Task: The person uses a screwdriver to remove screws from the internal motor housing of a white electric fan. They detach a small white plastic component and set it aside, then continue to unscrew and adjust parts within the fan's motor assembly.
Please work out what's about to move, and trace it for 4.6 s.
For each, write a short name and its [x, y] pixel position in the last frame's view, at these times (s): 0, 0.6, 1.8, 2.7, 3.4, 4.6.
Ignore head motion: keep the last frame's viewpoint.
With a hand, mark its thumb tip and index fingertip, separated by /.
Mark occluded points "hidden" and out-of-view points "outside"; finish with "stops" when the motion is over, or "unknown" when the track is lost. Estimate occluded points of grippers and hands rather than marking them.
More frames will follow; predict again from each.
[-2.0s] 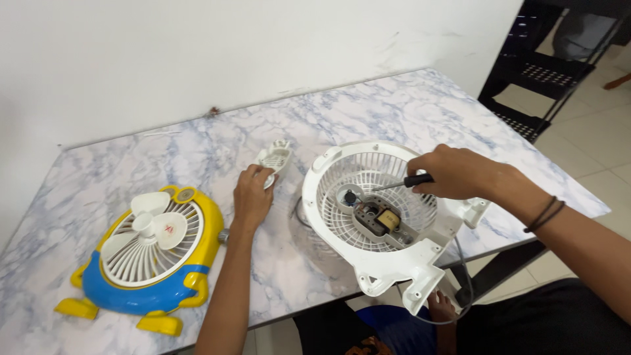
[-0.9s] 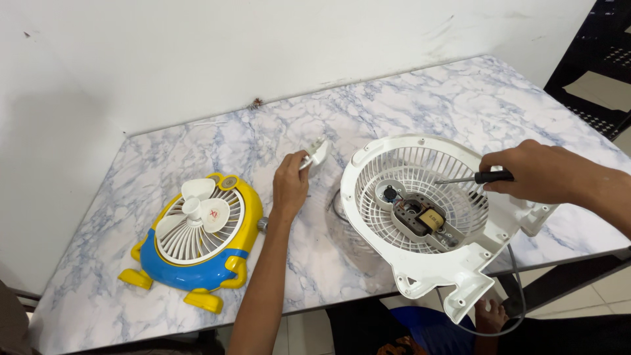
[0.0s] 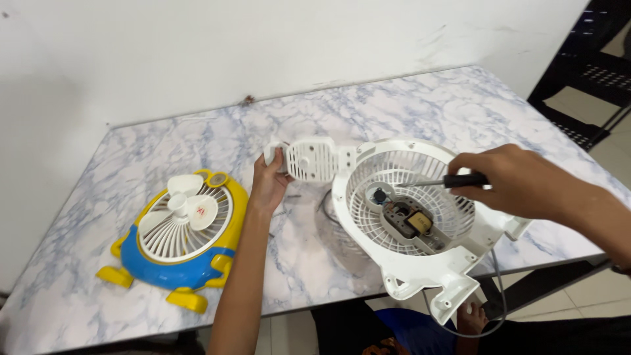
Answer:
white slotted plastic motor cover: [312, 160] [331, 175] [308, 147] [304, 162] stops
left hand: [277, 149]/[288, 147] [306, 161]/[312, 157] [283, 148]/[286, 145] [293, 164]/[296, 156] [295, 186]/[293, 164] [300, 184]/[298, 162]
right hand: [452, 198]/[449, 182] [446, 200]/[443, 186] [457, 200]/[455, 188] [463, 201]/[463, 192] [466, 200]/[465, 192] [474, 199]/[470, 191]

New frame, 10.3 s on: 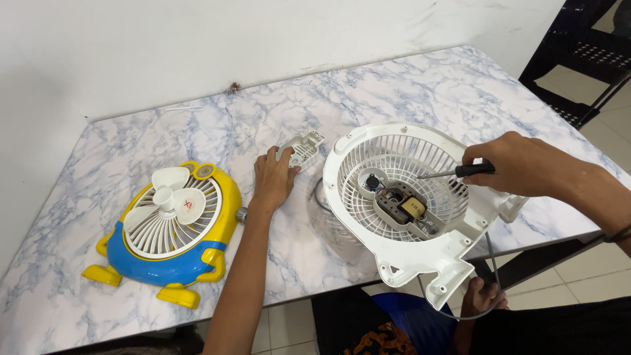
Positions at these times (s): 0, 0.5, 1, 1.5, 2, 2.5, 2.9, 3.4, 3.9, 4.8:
white slotted plastic motor cover: [302, 150] [300, 151] [299, 151] [300, 151] [298, 145] [296, 136] [301, 141] [294, 134] [298, 146] [294, 135]

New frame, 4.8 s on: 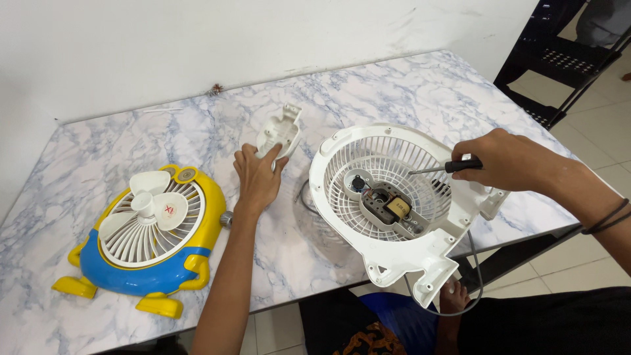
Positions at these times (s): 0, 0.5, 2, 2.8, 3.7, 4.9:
white slotted plastic motor cover: [279, 135] [253, 114] [276, 135] [287, 146] [284, 136] [265, 156]
left hand: [285, 159]/[280, 146] [266, 138]/[263, 128] [253, 138]/[280, 137] [257, 135]/[294, 134] [282, 147]/[281, 147] [253, 143]/[241, 123]
right hand: [457, 178]/[457, 172] [459, 179]/[461, 173] [463, 182]/[466, 173] [465, 178]/[469, 170] [467, 179]/[469, 170] [470, 173]/[469, 167]

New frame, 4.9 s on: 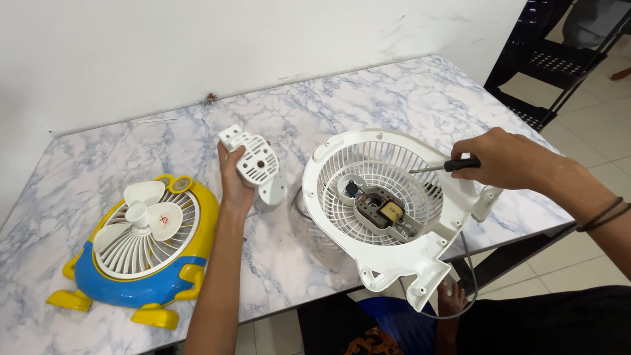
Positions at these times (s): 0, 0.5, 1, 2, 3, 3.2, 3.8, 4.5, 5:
black-handled screwdriver: [448, 166] [447, 165] [446, 166] [396, 161] [380, 162] [392, 168] [413, 172] [421, 174] [420, 169]
white slotted plastic motor cover: [256, 164] [259, 157] [261, 158] [255, 169] [245, 167] [249, 166] [233, 171] [237, 181] [248, 184]
left hand: [243, 151]/[232, 131] [266, 169]/[246, 129] [268, 173]/[257, 138] [275, 181]/[273, 144] [263, 168]/[265, 165] [267, 164]/[270, 160] [261, 177]/[252, 156] [264, 169]/[256, 168] [241, 198]/[236, 192]
right hand: [458, 176]/[457, 171] [457, 176]/[457, 171] [453, 177]/[456, 172] [405, 170]/[405, 162] [386, 174]/[382, 164] [399, 182]/[395, 170] [431, 183]/[427, 173] [434, 185]/[433, 176] [432, 179]/[429, 165]

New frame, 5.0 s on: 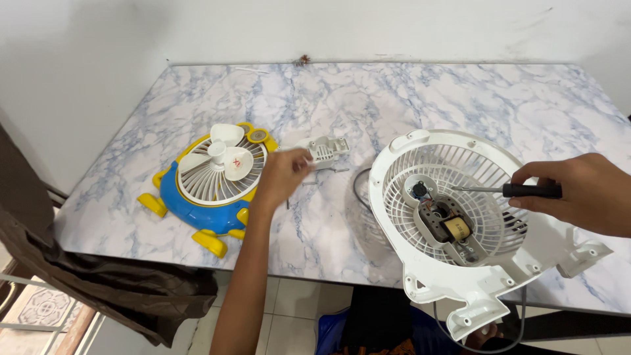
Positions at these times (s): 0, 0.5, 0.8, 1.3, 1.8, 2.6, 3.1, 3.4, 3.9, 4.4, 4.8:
black-handled screwdriver: [507, 190] [477, 186] [506, 180] [507, 182] [505, 190] [529, 204] [537, 197] [536, 190] [555, 182] [524, 208] [529, 215]
metal motor rotor with shaft: hidden hidden hidden [284, 180] [292, 184] [292, 184] [293, 182] [294, 181] [374, 162] [459, 190] [466, 192]
left hand: [311, 164]/[309, 157] [300, 165]/[306, 159] [300, 167]/[296, 160] [299, 189]/[300, 181] [391, 203]/[400, 178] [378, 196]/[400, 179] [304, 185]/[317, 175] [285, 192]/[297, 188] [362, 177]/[362, 161] [453, 206]/[454, 194] [461, 210]/[455, 197]
right hand: [518, 205]/[520, 189] [488, 199]/[488, 181] [516, 196]/[518, 179] [518, 197]/[520, 180] [516, 205]/[520, 197] [537, 220]/[539, 205] [546, 214]/[550, 198] [547, 209]/[552, 195] [561, 199]/[568, 190] [529, 219]/[536, 216] [532, 226]/[531, 216]

